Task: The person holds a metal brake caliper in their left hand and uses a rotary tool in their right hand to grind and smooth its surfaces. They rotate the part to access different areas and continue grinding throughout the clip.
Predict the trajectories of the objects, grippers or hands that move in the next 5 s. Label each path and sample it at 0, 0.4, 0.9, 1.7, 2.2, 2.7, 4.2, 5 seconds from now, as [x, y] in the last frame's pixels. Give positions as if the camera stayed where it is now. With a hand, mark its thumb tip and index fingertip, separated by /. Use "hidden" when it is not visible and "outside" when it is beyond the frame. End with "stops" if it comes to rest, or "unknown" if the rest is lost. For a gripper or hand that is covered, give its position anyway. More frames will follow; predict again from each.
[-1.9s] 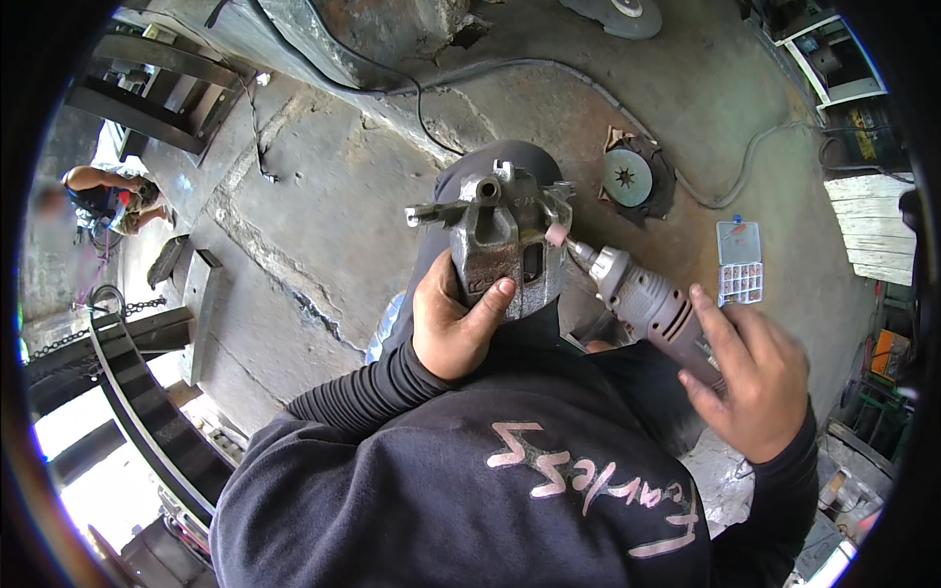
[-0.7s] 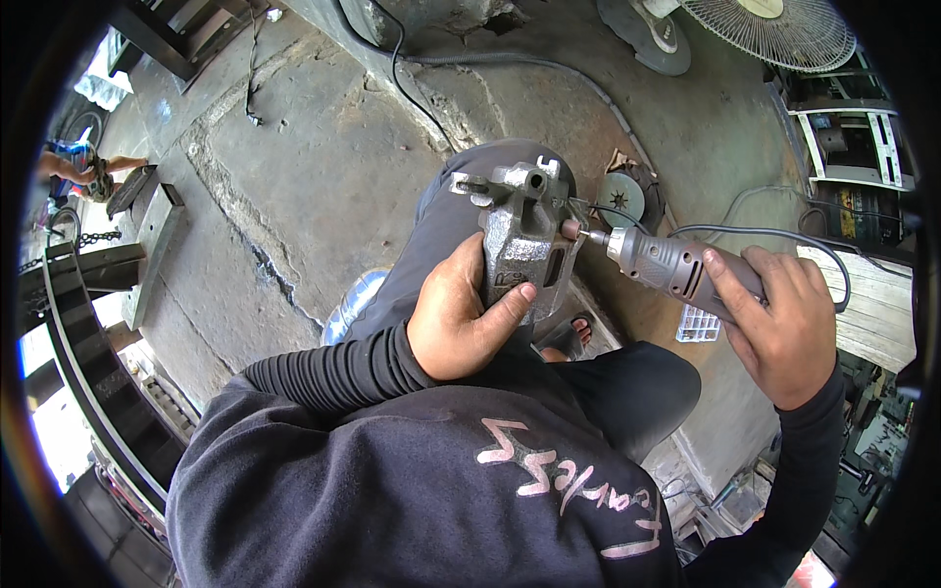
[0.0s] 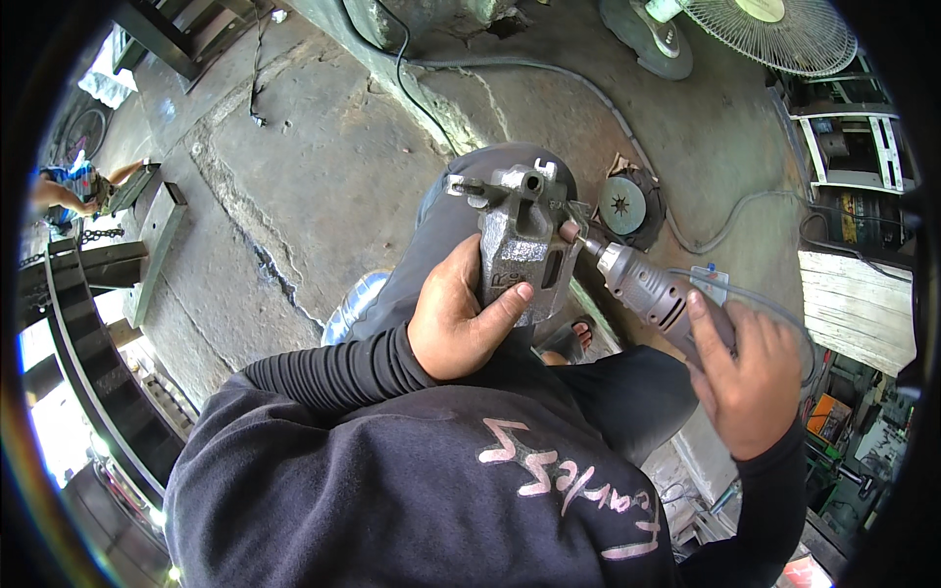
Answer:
gray corded rotary tool: [656, 297] [633, 326] [649, 310] [674, 281] [686, 254] [687, 255] [627, 330] [608, 326]
left hand: [527, 288]/[520, 245] [527, 289]/[520, 246] [525, 289]/[518, 247] [525, 291]/[521, 247] [522, 288]/[519, 246] [524, 289]/[523, 241] [522, 284]/[513, 242] [514, 270]/[509, 232]
right hand: [706, 352]/[692, 296] [667, 391]/[667, 338] unknown

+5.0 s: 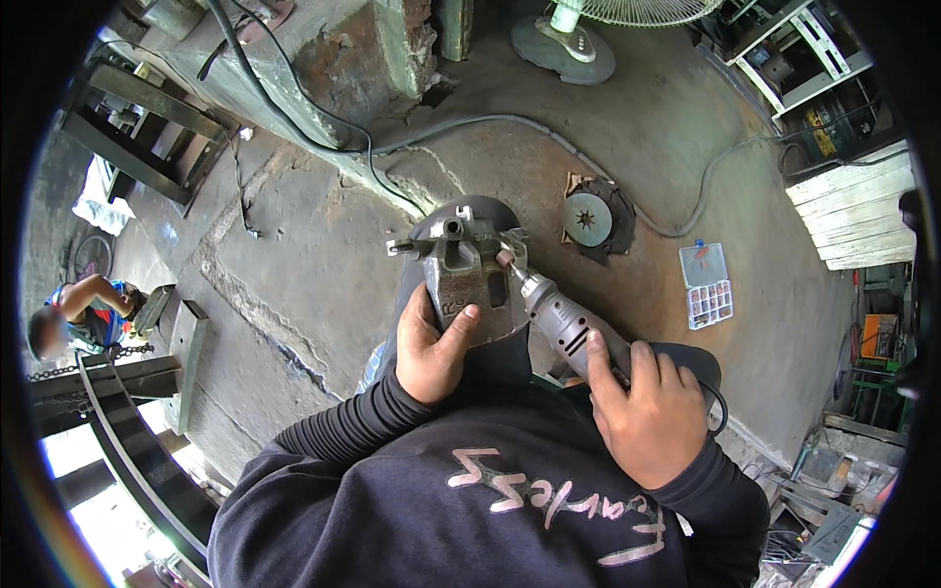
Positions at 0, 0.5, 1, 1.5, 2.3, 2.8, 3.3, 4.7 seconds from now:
gray corded rotary tool: [572, 329] [562, 316] [642, 315] [589, 335] [616, 251] [606, 245] [612, 254] [615, 271]
left hand: [474, 307]/[464, 277] [471, 306]/[464, 278] [465, 306]/[457, 282] [475, 311]/[463, 282] [456, 317]/[452, 282] stops
right hand: [603, 395]/[596, 334] [604, 376]/[592, 324] [643, 382]/[675, 306] [594, 400]/[610, 321] [667, 236]/[616, 203] [651, 228]/[598, 203] [652, 246]/[602, 213] [660, 275]/[614, 229]

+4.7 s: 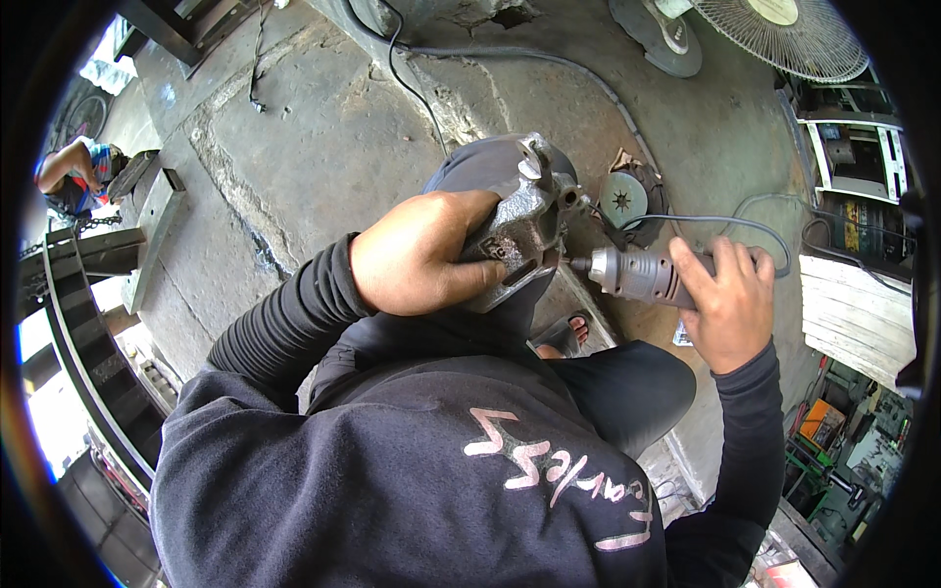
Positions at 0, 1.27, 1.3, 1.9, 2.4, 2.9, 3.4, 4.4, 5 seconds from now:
metal brake caliper: [522, 226] [518, 235] [519, 235] [516, 229] [510, 225] [506, 225] [520, 231] [507, 240] [508, 241]
gray corded rotary tool: [654, 278] [646, 303] [645, 303] [630, 318] [645, 326] [628, 331] [633, 317] [596, 330] [584, 342]
left hand: [496, 275]/[498, 235] [490, 276]/[491, 236] [491, 276]/[492, 237] [490, 267]/[492, 229] [480, 261]/[494, 208] [476, 248]/[483, 208] [485, 258]/[492, 208] [489, 282]/[493, 237] [488, 282]/[495, 234]
right hand: [691, 298]/[675, 239] [675, 333]/[675, 270] [675, 334]/[675, 272] [660, 340]/[670, 304] [640, 366]/[669, 313] [607, 377]/[632, 319] [604, 372]/[636, 313] [579, 394]/[626, 323] [576, 392]/[622, 323]

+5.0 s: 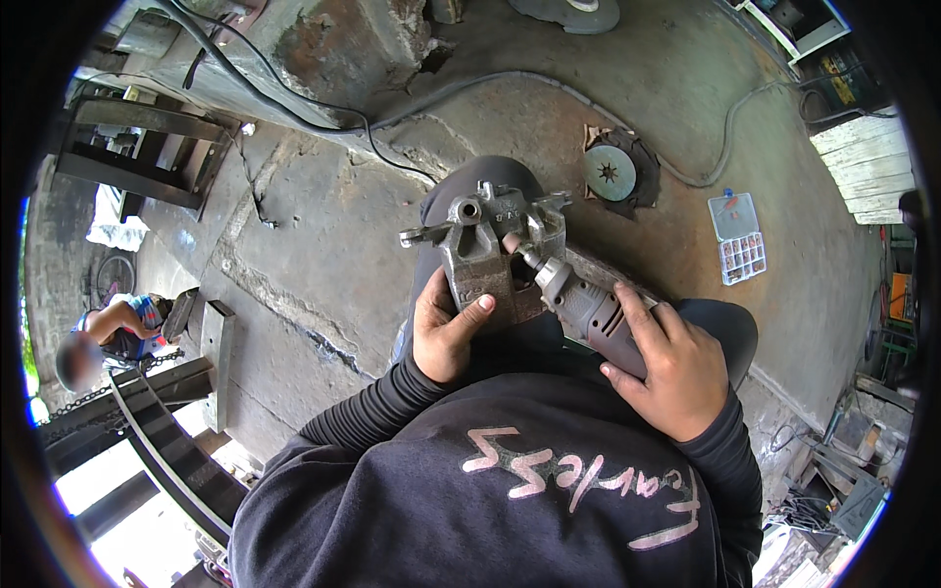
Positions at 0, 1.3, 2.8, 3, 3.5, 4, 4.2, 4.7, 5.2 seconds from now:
metal brake caliper: [493, 256] [480, 263] [483, 254] [481, 254] [482, 259] [479, 263] [477, 263] stops
gray corded rotary tool: [597, 318] [610, 318] [611, 308] [612, 311] [617, 305] [602, 322] [599, 326] [597, 325] [637, 334]
left hand: [487, 297]/[481, 254] [523, 207]/[486, 222] [531, 214]/[510, 232] [531, 215]/[508, 233] [539, 226]/[504, 234] [534, 223]/[496, 234] [533, 223]/[497, 232] [528, 223]/[488, 227] [511, 220]/[488, 230]
right hand: [611, 368]/[624, 284] [625, 359]/[633, 288] [633, 354]/[637, 278] [638, 359]/[639, 277] [662, 342]/[655, 264] [636, 375]/[652, 291] [629, 382]/[649, 299] [633, 369]/[650, 292] [661, 400]/[685, 302]

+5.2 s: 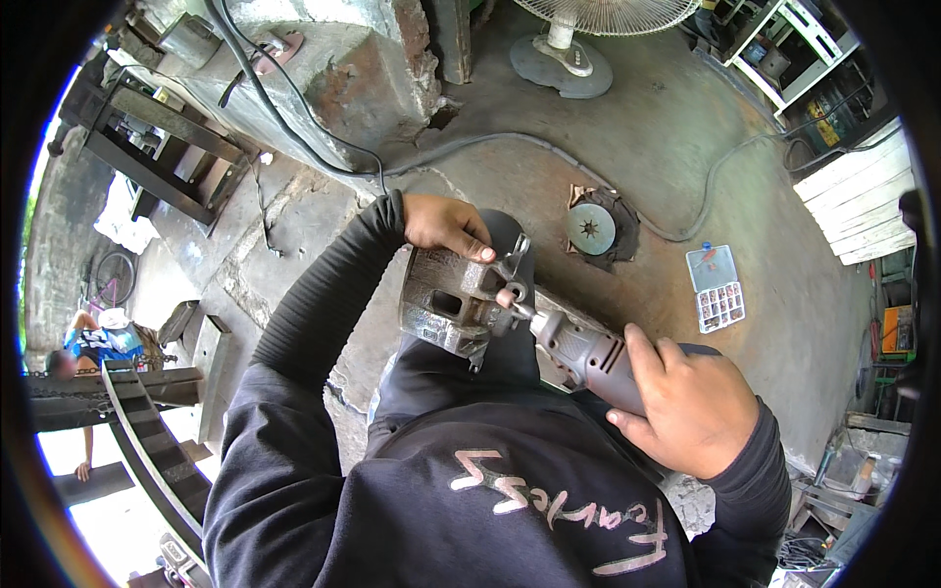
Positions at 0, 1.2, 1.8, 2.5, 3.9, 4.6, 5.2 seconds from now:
metal brake caliper: [456, 300] [478, 306] [477, 298] [481, 277] [478, 272] [475, 289] [473, 293]
gray corded rotary tool: [595, 360] [595, 375] [602, 372] [594, 340] [573, 344] [563, 352] [557, 358]
left hand: [493, 263]/[474, 273] [467, 203]/[478, 231] [433, 219]/[461, 234] [446, 215]/[458, 194] [442, 201]/[462, 206] [397, 240]/[426, 245] [392, 255]/[423, 256]
right hand: [619, 419]/[639, 332] [615, 421]/[622, 348] [622, 417]/[626, 343] [604, 384]/[612, 309] [581, 389]/[599, 318] [568, 401]/[592, 328] [565, 409]/[586, 338]

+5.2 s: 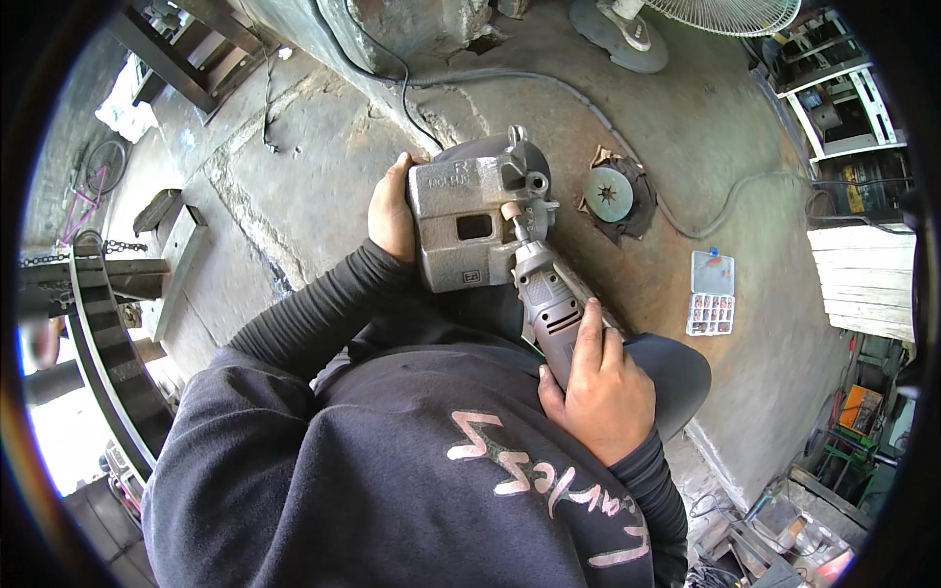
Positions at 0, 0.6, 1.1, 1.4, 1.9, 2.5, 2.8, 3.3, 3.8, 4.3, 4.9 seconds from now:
metal brake caliper: [475, 220] [472, 218] [480, 217] [481, 212] [495, 212] [475, 215] stops
gray corded rotary tool: [554, 312] [565, 321] [600, 288] [602, 255] [611, 220] [584, 305] [597, 305] [588, 310] [590, 303] [582, 306] [586, 298]
left hand: [398, 159]/[432, 168] [409, 139]/[437, 156] [449, 126]/[471, 149] [461, 123]/[483, 145] [507, 141]/[530, 131] [455, 123]/[476, 145] [451, 116]/[474, 143] [458, 116]/[480, 144] stops
right hand: [548, 371]/[593, 298] [581, 380]/[598, 304] [647, 335]/[614, 251] [664, 286]/[610, 214] [674, 221]/[613, 177] [618, 355]/[606, 272] [617, 356]/[619, 278] [622, 358]/[617, 279] [617, 355]/[616, 276] [611, 353]/[607, 274] [609, 351]/[609, 270]

